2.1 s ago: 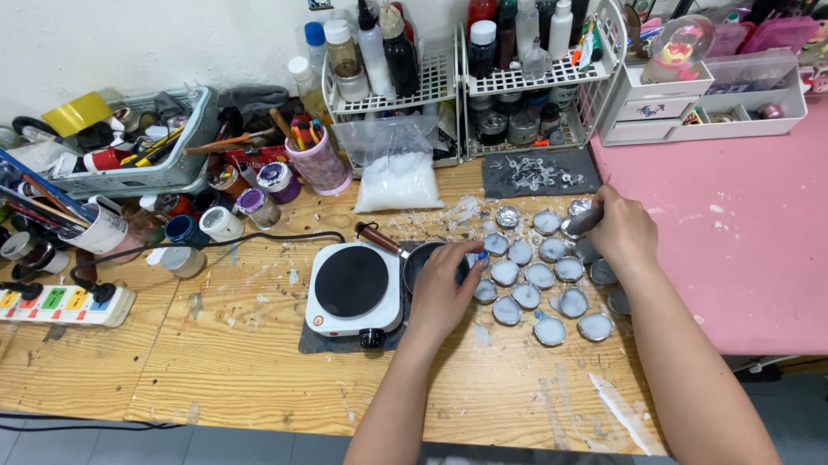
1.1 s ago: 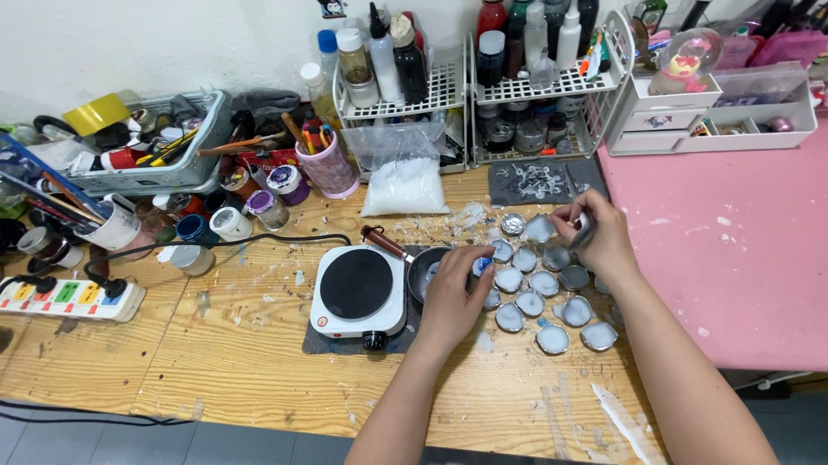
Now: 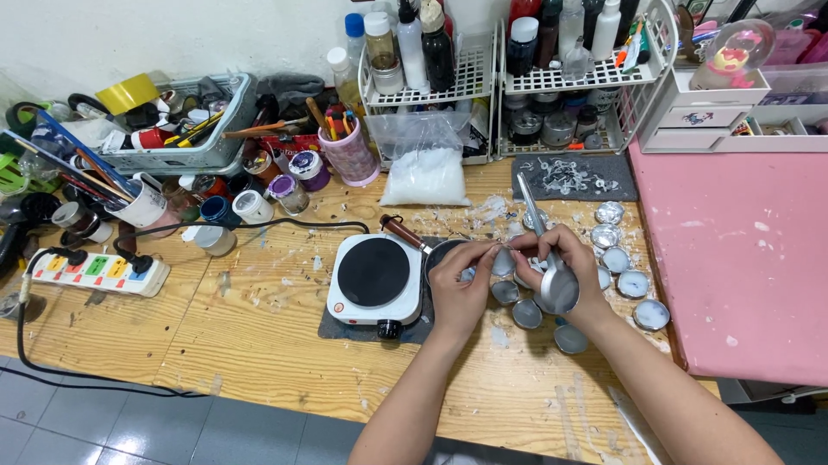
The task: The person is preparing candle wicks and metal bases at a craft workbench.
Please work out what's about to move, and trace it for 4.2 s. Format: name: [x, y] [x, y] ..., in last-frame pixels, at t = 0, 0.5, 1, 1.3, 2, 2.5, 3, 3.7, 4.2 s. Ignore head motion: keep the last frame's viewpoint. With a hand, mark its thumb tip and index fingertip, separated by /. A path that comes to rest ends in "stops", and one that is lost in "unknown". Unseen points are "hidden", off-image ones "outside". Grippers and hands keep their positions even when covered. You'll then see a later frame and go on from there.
white tealight candle: [503, 262] [496, 264] [496, 260] [494, 260] [510, 256] [512, 253] stops
clear tape strip: hidden hidden hidden hidden hidden [482, 246] [474, 237] [462, 225] [468, 218]
left hand: [495, 252]/[497, 243] [483, 247]/[487, 244] [483, 246]/[486, 240] [461, 240]/[477, 239] [500, 253]/[498, 244] [470, 239]/[482, 243] [487, 252]/[486, 242] [498, 251]/[499, 241] [492, 251]/[496, 250]

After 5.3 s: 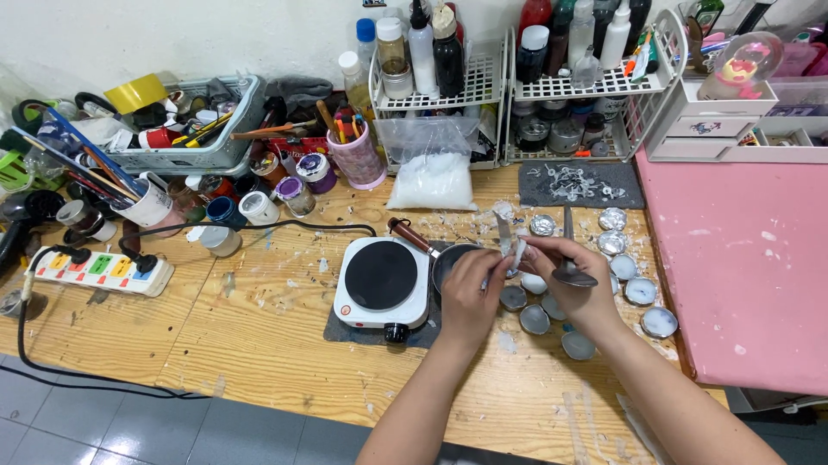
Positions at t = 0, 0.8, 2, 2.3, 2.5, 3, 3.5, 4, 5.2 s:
metal spoon: [569, 258] [565, 256] [560, 263] [559, 263] [556, 266] [555, 259] [544, 264] [540, 271] [549, 268]
clear tape strip: [505, 232] [498, 237] [533, 228] [509, 239] [466, 222] [458, 220] hidden hidden hidden
left hand: [509, 263]/[501, 258] [494, 249]/[502, 251] [509, 264]/[504, 254] [496, 259]/[493, 251] [459, 236]/[459, 229] [462, 241]/[462, 224] [507, 269]/[508, 252] [509, 264]/[506, 251] [497, 258]/[489, 257]
right hand: [530, 253]/[522, 241] [534, 252]/[521, 243] [525, 268]/[515, 257] [525, 275]/[513, 257] [523, 275]/[511, 257] [519, 269]/[511, 246] [514, 278]/[510, 258] [511, 280]/[511, 255] [514, 273]/[507, 259]

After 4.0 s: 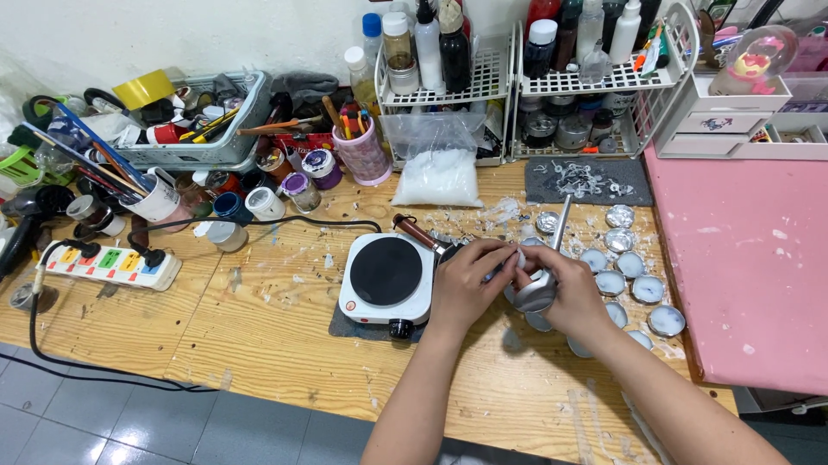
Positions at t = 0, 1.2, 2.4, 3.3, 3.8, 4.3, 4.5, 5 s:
metal spoon: [546, 269] [555, 266] [547, 268] [513, 247] [525, 229] [561, 244] [565, 248] [590, 240]
white tealight candle: [519, 258] [513, 257] [496, 260] [471, 281] [471, 281] hidden hidden hidden
small metal wick base with wick: hidden hidden hidden hidden [469, 226] [506, 247] [513, 256] [545, 235]
left hand: [515, 262]/[512, 249] [503, 256]/[495, 254] [446, 228]/[448, 232] [450, 231]/[445, 234] [453, 231]/[453, 233] [501, 252]/[497, 251] [506, 258]/[501, 251] [479, 233]/[468, 228]
right hand: [517, 278]/[517, 253] [520, 271]/[513, 257] [508, 279]/[500, 263] [486, 266]/[488, 235] [488, 233]/[486, 225] [523, 263]/[521, 255] [524, 270]/[525, 258] [544, 240]/[552, 227]

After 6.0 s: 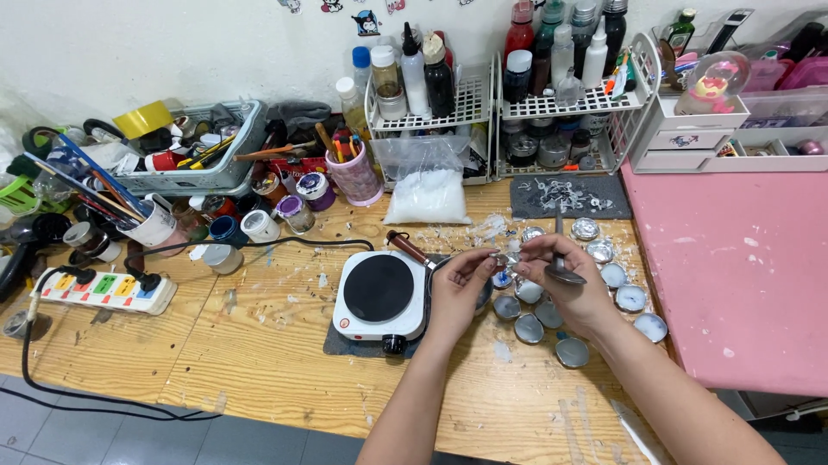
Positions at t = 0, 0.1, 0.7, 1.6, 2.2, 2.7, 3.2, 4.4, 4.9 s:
metal spoon: [560, 258] [559, 259] [562, 257] [567, 258] [674, 184] [576, 241] [511, 267] [633, 283] [599, 277]
blue-stained tealight candle: [502, 278] [502, 278] [502, 278] [502, 278] [502, 278] [502, 278] [498, 274] [502, 268] [497, 259]
small metal wick base with wick: [505, 260] [506, 260] [508, 257] [520, 257] [631, 201] hidden hidden hidden hidden
left hand: [492, 264]/[495, 250] [495, 267]/[498, 248] [502, 274]/[504, 257] [507, 270]/[497, 239] [510, 271]/[511, 260] [495, 270]/[494, 257] [488, 271]/[489, 255] [486, 258]/[517, 253] [482, 257]/[499, 240]
right hand: [523, 268]/[526, 249] [520, 270]/[523, 249] [519, 267]/[520, 248] [527, 266]/[529, 247] [626, 192]/[632, 187] [542, 257]/[558, 253] [515, 296]/[506, 266] [631, 263]/[580, 242] [580, 266]/[565, 266]

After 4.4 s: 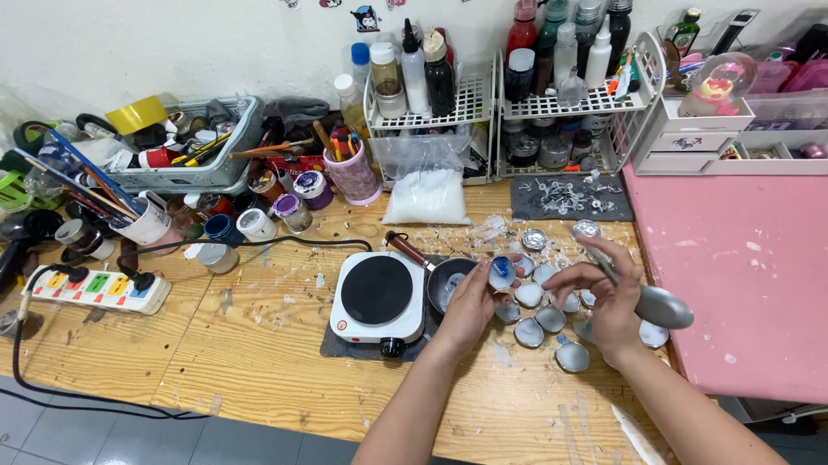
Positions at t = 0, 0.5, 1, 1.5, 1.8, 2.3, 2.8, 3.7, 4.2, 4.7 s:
metal spoon: [634, 289] [599, 282] [601, 293] [583, 317] [585, 315] [565, 315] [569, 312] [578, 293] [561, 321] [575, 315]
left hand: [484, 261]/[516, 256] [480, 260]/[498, 243] [484, 261]/[515, 256] [484, 262]/[517, 263] [484, 259]/[511, 253] [493, 267]/[496, 243] [492, 267]/[498, 250] [485, 260]/[500, 240] [491, 273]/[499, 242] [497, 278]/[495, 250]
right hand: [633, 269]/[581, 246] [580, 271]/[564, 270] [562, 286]/[547, 278] [540, 311]/[534, 301] [548, 299]/[550, 290] [535, 296]/[534, 283] [535, 290]/[533, 284] [552, 276]/[536, 271] [532, 301]/[530, 288] [544, 297]/[532, 282]

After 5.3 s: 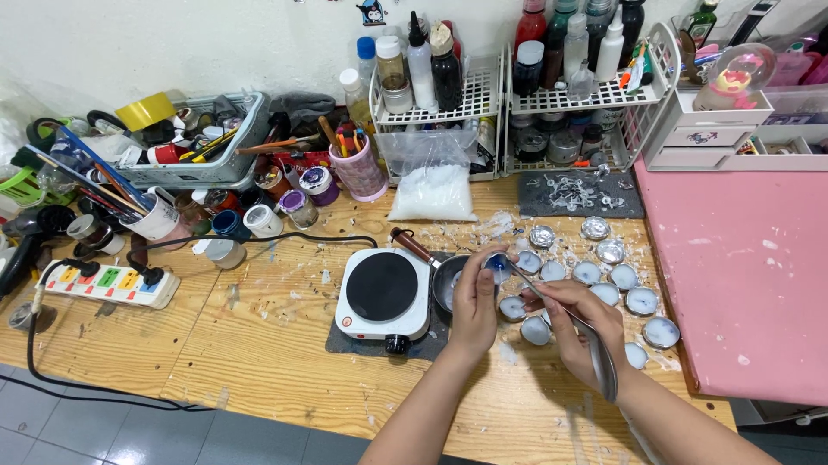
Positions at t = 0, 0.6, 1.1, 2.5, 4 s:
metal spoon: [580, 323] [580, 320] [575, 320] [589, 321] [586, 307]
left hand: [485, 273]/[505, 249] [487, 267]/[487, 243] [486, 266]/[504, 249] [484, 265]/[509, 281] [481, 263]/[506, 266]

